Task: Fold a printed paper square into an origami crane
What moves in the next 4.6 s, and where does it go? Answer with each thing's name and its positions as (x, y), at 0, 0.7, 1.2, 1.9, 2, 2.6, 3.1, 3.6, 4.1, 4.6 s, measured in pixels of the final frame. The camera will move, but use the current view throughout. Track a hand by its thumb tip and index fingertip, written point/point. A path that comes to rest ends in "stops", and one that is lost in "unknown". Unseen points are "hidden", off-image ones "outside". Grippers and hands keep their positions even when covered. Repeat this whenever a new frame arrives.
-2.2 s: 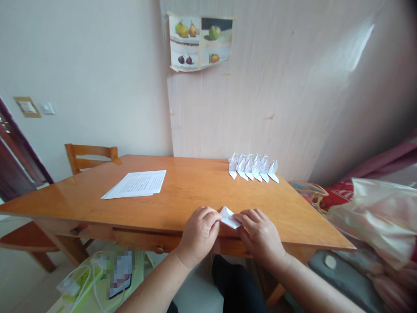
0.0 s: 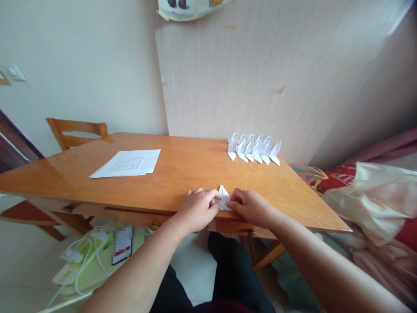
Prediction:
right hand: (230, 203)/(234, 206) (231, 204)/(236, 205) (231, 203)/(235, 205) (229, 202)/(235, 206) (225, 204)/(234, 205) (237, 206)/(244, 206) (243, 205)/(241, 206) (231, 225)/(228, 211) (219, 235)/(223, 216) (215, 234)/(221, 216)

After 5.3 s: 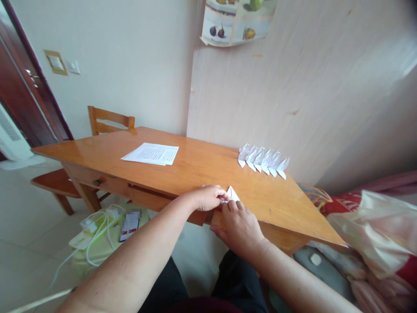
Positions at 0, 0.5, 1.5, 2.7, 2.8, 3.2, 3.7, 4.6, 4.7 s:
white folded printed paper: (231, 196) (231, 197) (239, 191) (240, 204) (240, 203) (239, 203) (238, 201) stops
left hand: (222, 203)/(229, 205) (224, 204)/(229, 203) (232, 204)/(231, 186) (228, 215)/(243, 202) (228, 215)/(243, 202) (232, 215)/(240, 206) (233, 213)/(232, 210) (235, 200)/(230, 204) (236, 200)/(231, 203)
right hand: (214, 226)/(222, 208) (237, 212)/(233, 200) (240, 193)/(242, 196) (254, 215)/(245, 202) (253, 219)/(243, 207) (243, 220)/(241, 215) (243, 218)/(242, 217) (244, 204)/(245, 209) (243, 204)/(246, 209)

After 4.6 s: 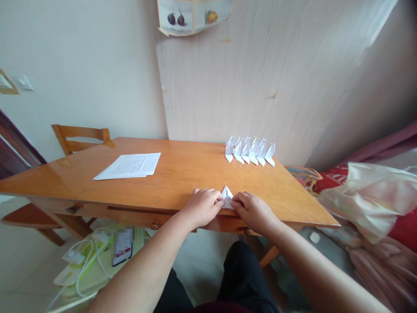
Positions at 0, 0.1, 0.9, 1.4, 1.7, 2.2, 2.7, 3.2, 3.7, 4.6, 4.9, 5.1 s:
left hand: (223, 201)/(219, 206) (224, 202)/(220, 205) (225, 202)/(221, 204) (224, 202)/(222, 204) (220, 199)/(221, 202) (219, 203)/(217, 207) (219, 203)/(215, 208) (218, 206)/(229, 208) (222, 207)/(226, 213) (222, 207)/(227, 212) (221, 208)/(227, 212) (218, 208)/(227, 212)
right hand: (233, 203)/(236, 208) (233, 203)/(236, 207) (227, 203)/(235, 206) (224, 202)/(235, 204) (227, 202)/(236, 204) (229, 202)/(236, 205) (231, 202)/(237, 206) (231, 203)/(237, 205) (233, 203)/(237, 205) (236, 205)/(240, 206) (238, 205)/(241, 204) (240, 206)/(241, 205)

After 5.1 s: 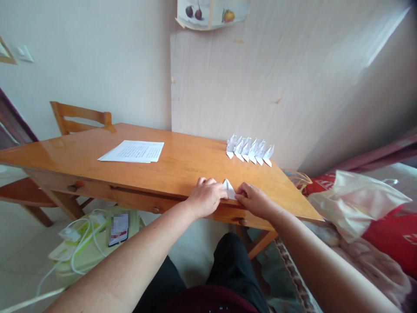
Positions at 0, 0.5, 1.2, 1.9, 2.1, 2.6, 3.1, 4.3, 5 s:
white folded printed paper: (229, 190) (228, 189) (226, 189) (227, 188) (227, 188) (225, 188) (226, 188) (219, 191) (218, 207)
left hand: (219, 196)/(226, 201) (220, 196)/(226, 201) (218, 193)/(225, 190) (219, 194)/(224, 191) (218, 194)/(223, 191) (216, 192)/(222, 189) (217, 194)/(222, 190) (212, 190)/(214, 191) (217, 213)/(217, 205)
right hand: (238, 197)/(239, 196) (238, 205)/(230, 199) (223, 212)/(226, 204) (224, 210)/(221, 204) (223, 211)/(220, 200) (221, 214)/(215, 193) (220, 214)/(215, 198) (233, 210)/(228, 197) (219, 210)/(213, 217)

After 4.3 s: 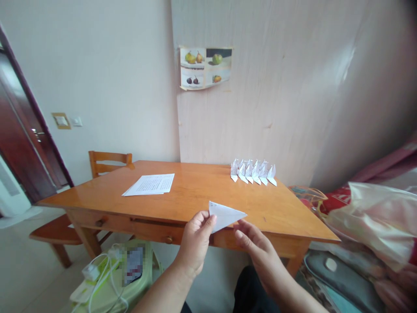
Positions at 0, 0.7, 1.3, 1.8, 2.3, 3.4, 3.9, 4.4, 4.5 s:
white folded printed paper: (223, 216) (224, 231) (230, 238) (231, 238) (224, 231) (212, 234) (215, 229) stops
left hand: (217, 215)/(220, 215) (223, 236)/(223, 229) (222, 238)/(225, 251) (219, 236)/(220, 257) (213, 234)/(216, 247) (203, 230)/(201, 240) (205, 228)/(207, 240) (215, 235)/(213, 227) (215, 236)/(213, 228)
right hand: (239, 233)/(235, 220) (225, 233)/(221, 242) (230, 237)/(225, 248) (230, 238)/(225, 254) (224, 242)/(225, 257) (227, 246)/(219, 237) (224, 240)/(227, 255) (223, 243)/(223, 257) (225, 240)/(225, 250)

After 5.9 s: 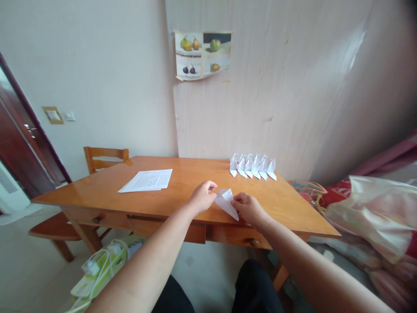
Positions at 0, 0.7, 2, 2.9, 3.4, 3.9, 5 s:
white folded printed paper: (226, 202) (226, 199) (229, 200) (227, 198) (227, 193) stops
left hand: (216, 197)/(218, 190) (217, 189)/(219, 187) (225, 188)/(219, 195) (216, 198)/(224, 197) (224, 197)/(225, 194) (221, 198)/(225, 193) (224, 193)/(225, 194)
right hand: (234, 203)/(233, 204) (237, 189)/(235, 189) (239, 196)/(232, 196) (236, 196)/(233, 199) (235, 192)/(233, 196) stops

